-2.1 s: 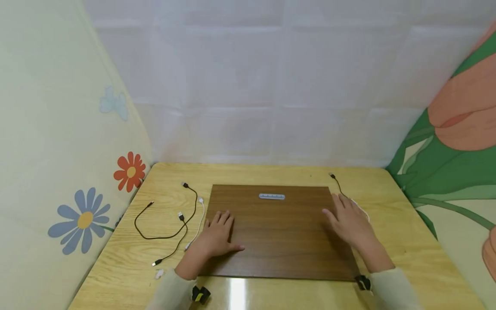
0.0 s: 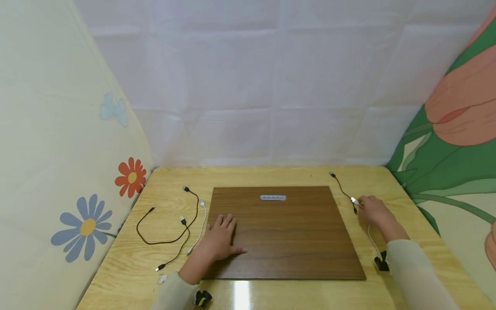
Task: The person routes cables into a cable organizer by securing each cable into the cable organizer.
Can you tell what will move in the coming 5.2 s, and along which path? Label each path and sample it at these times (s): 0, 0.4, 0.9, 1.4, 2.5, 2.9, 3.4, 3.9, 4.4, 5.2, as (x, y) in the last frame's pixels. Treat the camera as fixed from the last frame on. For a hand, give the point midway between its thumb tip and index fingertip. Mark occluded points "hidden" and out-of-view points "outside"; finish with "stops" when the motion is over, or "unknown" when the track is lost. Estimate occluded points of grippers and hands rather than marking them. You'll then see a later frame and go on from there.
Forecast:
white USB cable: (371, 239) (370, 237) (371, 236) (371, 236) (375, 243) (364, 241) hidden (329, 236) (325, 214) (287, 204)
right hand: (366, 207) (366, 207) (367, 206) (370, 205) (377, 192) (371, 186) (359, 178) (346, 174) (333, 172) (300, 167)

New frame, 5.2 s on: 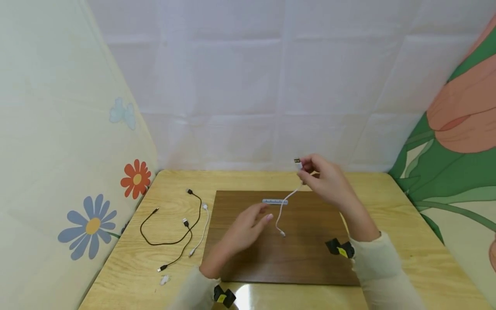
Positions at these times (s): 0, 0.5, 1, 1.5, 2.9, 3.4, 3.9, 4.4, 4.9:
white USB cable: (287, 198) (273, 198) (273, 213) (271, 217) (266, 227) (267, 230) stops
left hand: (273, 212) (273, 220) (273, 230) (272, 236) (267, 250) (266, 251) stops
right hand: (302, 170) (289, 165) (287, 169) (282, 175) (271, 190) (269, 194) stops

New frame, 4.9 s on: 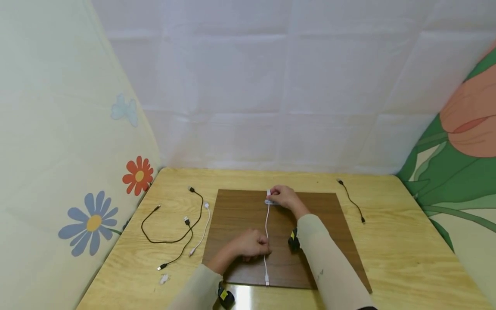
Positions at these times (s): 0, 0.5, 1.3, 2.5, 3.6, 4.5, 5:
left hand: (268, 257) (268, 258) (269, 257) (253, 225) unknown
right hand: (271, 199) (271, 198) (271, 196) (271, 198) (271, 197) (276, 193) (309, 180)

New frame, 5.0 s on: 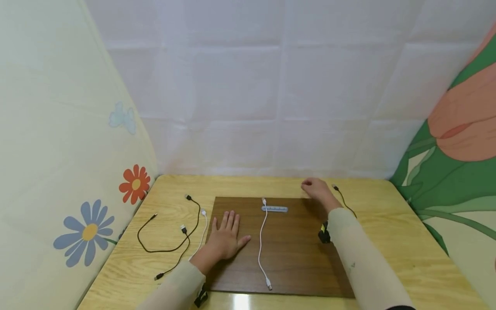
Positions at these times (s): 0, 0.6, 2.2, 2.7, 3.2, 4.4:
short black USB cable: (346, 205) hidden (344, 201) hidden hidden (338, 181)
right hand: (305, 186) (329, 185) (348, 204) unknown

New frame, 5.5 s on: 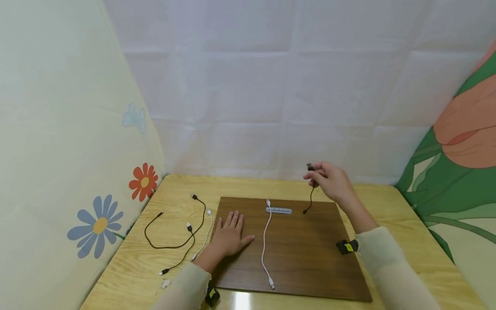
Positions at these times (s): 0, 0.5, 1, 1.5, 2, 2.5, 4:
short black USB cable: (313, 189) (294, 194) (280, 197) (277, 199) (277, 206) (276, 214) (273, 221)
left hand: (249, 227) (260, 221) (279, 216) (280, 223) (280, 233) (278, 241) (274, 246)
right hand: (313, 172) (294, 177) (281, 181) (279, 180) (278, 186) (278, 194) (275, 205)

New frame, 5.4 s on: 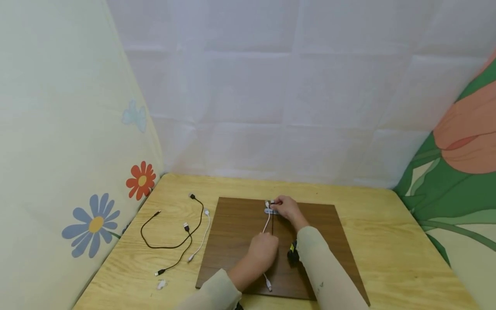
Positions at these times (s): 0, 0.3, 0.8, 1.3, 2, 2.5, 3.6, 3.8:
left hand: (274, 249) (274, 250) (272, 250) (272, 249) (246, 233) (216, 226) (207, 220) (207, 219)
right hand: (275, 207) (275, 207) (275, 206) (276, 203) (307, 227) (310, 232) unknown

